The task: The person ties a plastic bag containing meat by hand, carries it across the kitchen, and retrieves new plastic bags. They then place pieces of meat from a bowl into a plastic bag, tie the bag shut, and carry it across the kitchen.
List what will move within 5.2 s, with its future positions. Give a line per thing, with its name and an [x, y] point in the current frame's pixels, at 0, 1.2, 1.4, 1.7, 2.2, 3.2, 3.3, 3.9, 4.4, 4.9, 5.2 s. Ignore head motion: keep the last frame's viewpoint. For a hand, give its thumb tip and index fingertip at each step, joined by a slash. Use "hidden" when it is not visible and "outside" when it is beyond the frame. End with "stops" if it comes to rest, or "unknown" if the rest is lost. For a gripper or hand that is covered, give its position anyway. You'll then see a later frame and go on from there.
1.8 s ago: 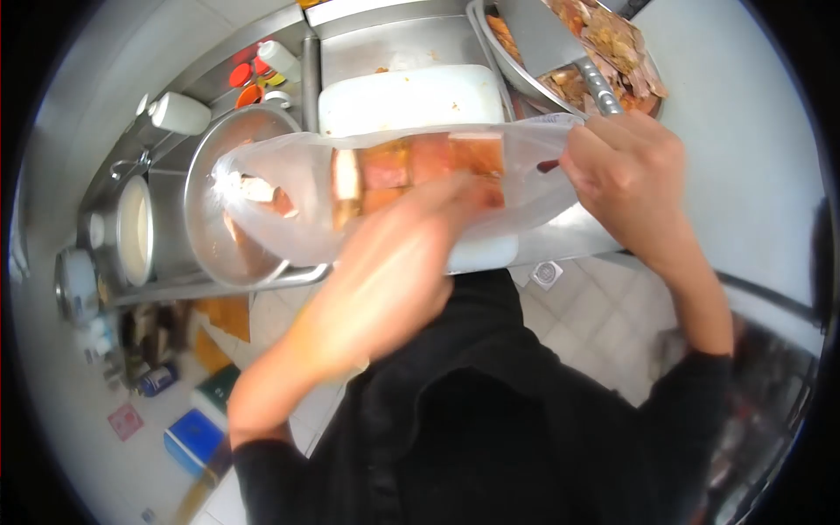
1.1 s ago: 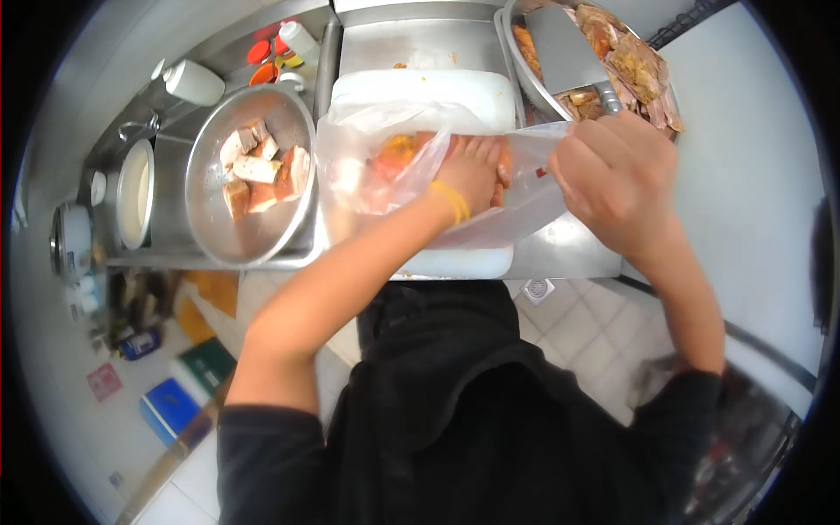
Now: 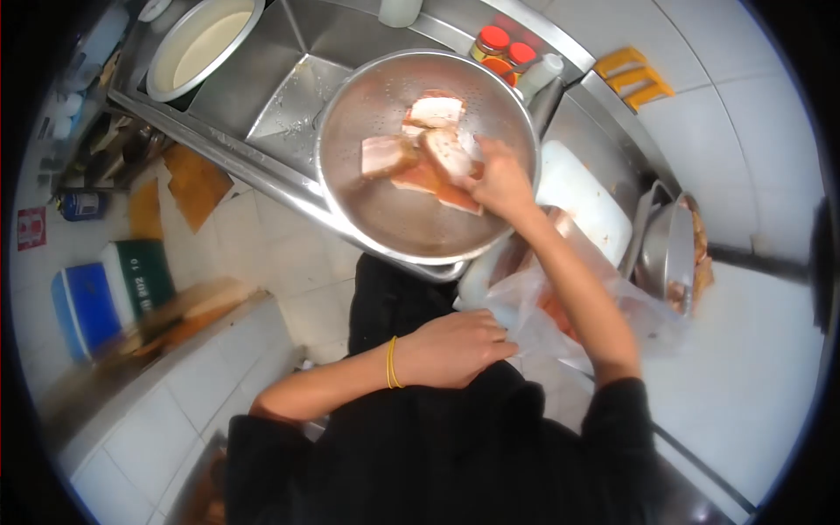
clear plastic bag: [564, 295] [561, 292] [566, 284] [567, 281] [537, 274] [561, 298] [561, 298] [561, 298] [561, 298] [538, 278] [549, 280]
stacked pork belly chunks: [450, 155] [635, 307] [597, 323] [577, 266] hidden hidden hidden hidden hidden hidden hidden
pork belly chunk: [437, 110] [437, 110] [437, 110] [437, 110] [437, 110] [437, 110] [437, 110] [437, 110] [467, 113] [434, 110] [458, 113]
pork belly chunk: hidden hidden hidden hidden hidden [431, 129] [434, 139] [440, 144] [433, 141] [426, 138] [422, 136]
left hand: [490, 357]/[507, 347] [554, 323]/[572, 320] [630, 336]/[643, 335] [659, 348]/[663, 332] [549, 306]/[559, 297] [406, 130]/[405, 104] [417, 121]/[413, 99] [444, 126]/[439, 129] [480, 149]/[460, 92] [444, 119]/[397, 82] [439, 117]/[409, 108]
right hand: [467, 169]/[481, 140] [624, 323]/[630, 252] [603, 357]/[607, 302] [580, 286]/[597, 250] [599, 295]/[609, 275] [476, 165]/[477, 137] [469, 151]/[478, 133] [458, 135]/[470, 148] [575, 213]/[588, 194] [624, 321]/[640, 307] [627, 326]/[639, 313]

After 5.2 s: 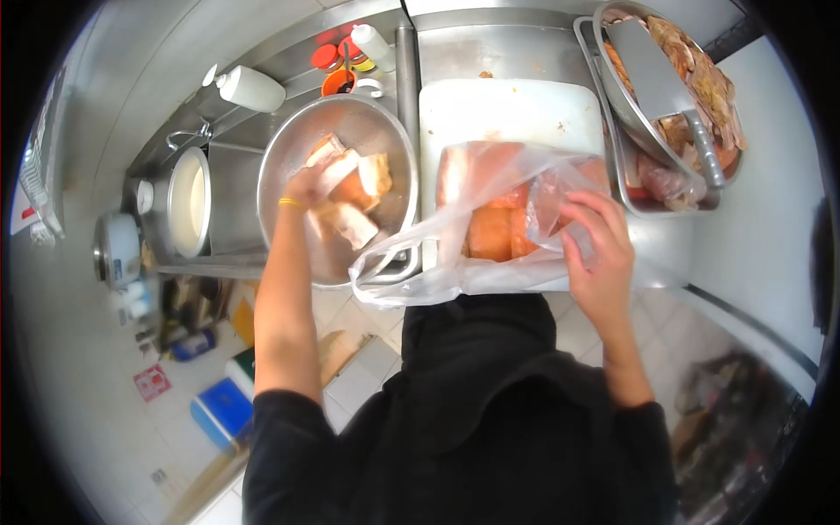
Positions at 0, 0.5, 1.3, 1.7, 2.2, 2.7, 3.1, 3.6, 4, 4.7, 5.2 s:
clear plastic bag: [509, 217] [498, 213] [503, 224] [549, 245] [542, 273] [510, 236] [484, 223] [488, 209] [516, 199] stops
pork belly chunk: [325, 151] [325, 151] [340, 136] [336, 135] [506, 196] [519, 253] [490, 240] [470, 237] hidden hidden hidden
pork belly chunk: hidden hidden hidden hidden hidden hidden [349, 184] [349, 184] [349, 184] [336, 183] [330, 182]
pork belly chunk: [314, 206] [314, 206] [314, 206] [314, 206] [314, 206] [314, 206] [314, 206] [314, 206] [315, 199] [312, 184] [312, 185]
left hand: [325, 155]/[313, 161] [326, 144]/[332, 143] [328, 135]/[333, 140] [320, 139]/[318, 140] [493, 224]/[493, 171] [354, 321]/[388, 209] [281, 315]/[346, 223] [300, 281]/[339, 241] [298, 216]/[286, 192] [293, 195]/[288, 180] [277, 245]/[266, 217]
right hand: [571, 232]/[568, 207] [525, 240]/[516, 215] [533, 276]/[526, 261] [595, 299]/[598, 289] [468, 218]/[516, 101] [523, 246]/[510, 219] [479, 261]/[518, 204] [479, 263]/[466, 221] [344, 187]/[328, 173] [353, 199]/[342, 168] [353, 190]/[336, 159]

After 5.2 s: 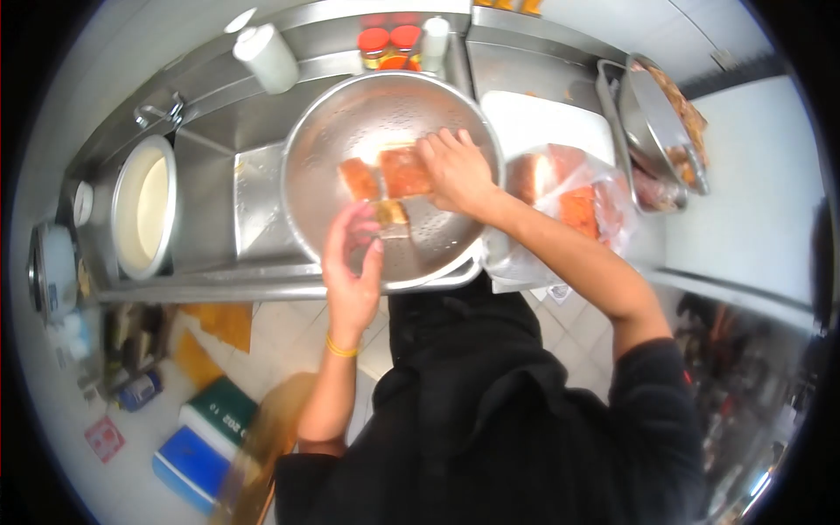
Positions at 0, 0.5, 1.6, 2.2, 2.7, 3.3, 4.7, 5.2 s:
clear plastic bag: [571, 203] [559, 213] [616, 193] [618, 205] [587, 205] [591, 199] stops
pork belly chunk: [406, 172] [650, 230] [664, 215] [607, 187] hidden hidden hidden hidden
pork belly chunk: [358, 180] [358, 180] [358, 180] [358, 180] [358, 180] [354, 170] [362, 193] [383, 201]
pork belly chunk: [390, 218] [390, 218] [390, 218] [390, 218] [390, 218] [390, 218] [380, 184] [389, 206]
left hand: [382, 239]/[365, 200] [551, 227]/[569, 192] [672, 226]/[683, 195] [658, 258]/[642, 159] [418, 202]/[396, 164] [359, 182]/[345, 144] [344, 220]/[330, 176] [295, 198]/[268, 144]
right hand: [437, 183]/[427, 146] [663, 271]/[645, 218] [670, 219]/[654, 208] [601, 207]/[621, 176] [654, 206]/[657, 176] [424, 177]/[408, 157] [357, 215]/[378, 171] [404, 204]/[389, 169]

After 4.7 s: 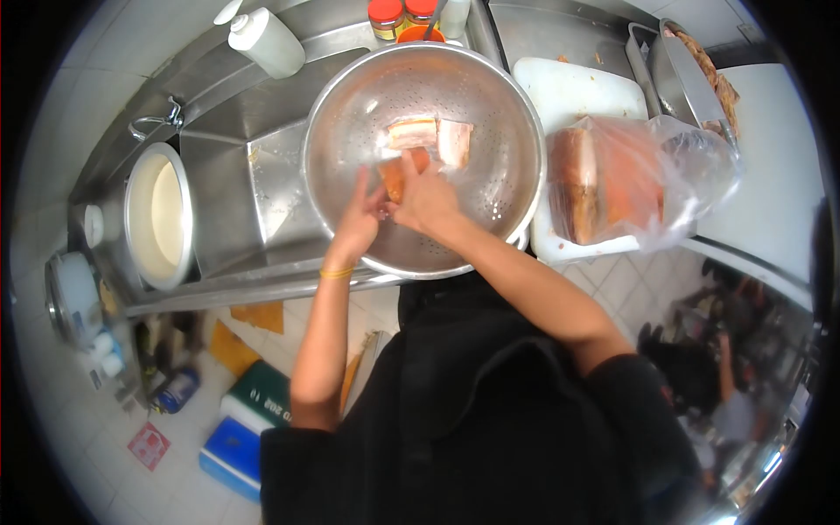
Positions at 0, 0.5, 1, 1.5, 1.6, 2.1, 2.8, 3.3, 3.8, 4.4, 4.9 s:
clear plastic bag: [630, 177] [630, 177] [639, 183] [637, 192] [631, 190] [632, 186] [632, 186] [632, 186] [632, 186] [635, 190] [604, 181]
pork belly chunk: [395, 177] [429, 195] [719, 184] [659, 207] [657, 204] hidden hidden hidden hidden hidden hidden
pork belly chunk: [415, 167] [437, 201] [712, 177] [656, 207] [653, 204] hidden hidden hidden hidden hidden hidden
pork belly chunk: [454, 142] [454, 142] [454, 142] [454, 142] [454, 142] [454, 142] [445, 140] [455, 134] [573, 163] [678, 176] [664, 165]
pork belly chunk: [412, 133] [412, 133] [412, 133] [412, 133] [412, 133] [415, 132] [390, 152] [419, 177] [496, 162] [679, 253] [717, 248]
left hand: [382, 210]/[359, 163] [342, 222]/[295, 158] [667, 224]/[708, 201] [704, 257]/[698, 249] [686, 257]/[681, 247] [409, 152]/[417, 113] [404, 145]/[384, 132] [412, 146]/[417, 145] [535, 152]/[516, 116] [698, 294]/[719, 228] [732, 292]/[737, 215]
right hand: [394, 202]/[410, 153] [455, 201]/[430, 157] [728, 211]/[719, 169] [648, 221]/[674, 187] [646, 222]/[670, 186] [733, 214]/[734, 185] [464, 138]/[454, 114] [463, 148]/[457, 116] [574, 207]/[623, 165] [700, 182]/[691, 166] [683, 195]/[680, 181]

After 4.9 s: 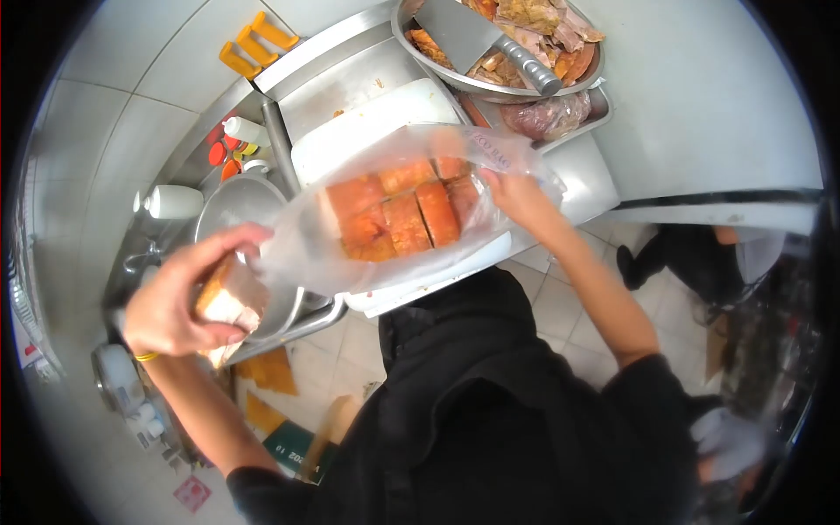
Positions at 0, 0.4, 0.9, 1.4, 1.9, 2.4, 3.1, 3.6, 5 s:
clear plastic bag: [407, 210] [415, 175] [407, 187] [402, 214] [401, 217] [414, 221] [408, 221] [411, 223] [417, 214]
pork belly chunk: [232, 299] [320, 261] [406, 227] [462, 207] [462, 207] hidden hidden hidden hidden
left hand: [237, 343]/[264, 240] [469, 222]/[498, 205] [466, 236]/[491, 213] [235, 322]/[234, 304] [236, 314]/[238, 298] [339, 194]/[350, 155] [384, 190]/[388, 174] [362, 219]/[365, 213] [341, 227]/[337, 222]
right hand: [483, 179]/[483, 162] [499, 182]/[479, 150] [524, 222]/[499, 194] [549, 185]/[564, 185] [436, 158]/[432, 158] [370, 189]/[339, 148] [386, 163]/[378, 141] [386, 175]/[381, 157] [437, 177]/[445, 168]

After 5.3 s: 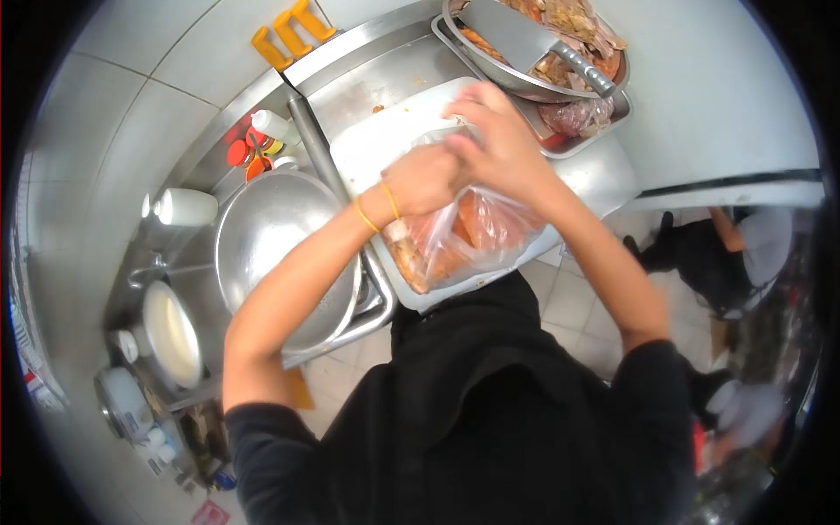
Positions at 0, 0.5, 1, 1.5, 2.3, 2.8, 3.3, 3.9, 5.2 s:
clear plastic bag: [462, 220] [473, 204] [469, 205] [451, 212] [459, 210] [449, 212] [449, 213] [457, 216] [466, 235]
left hand: [466, 173]/[451, 179] [445, 181]/[447, 190] [452, 193]/[465, 201] [443, 186]/[451, 191] [450, 195]/[459, 197] [438, 194]/[452, 191] [426, 146]/[436, 141] [430, 131]/[440, 122] [452, 195]/[463, 188]
right hand: [458, 145]/[460, 126] [470, 256]/[471, 251] [454, 272]/[455, 266] [459, 185]/[456, 177] [468, 193]/[467, 181] [474, 217]/[481, 212] [483, 225]/[492, 220] [479, 249]/[482, 247] [445, 150]/[456, 141]

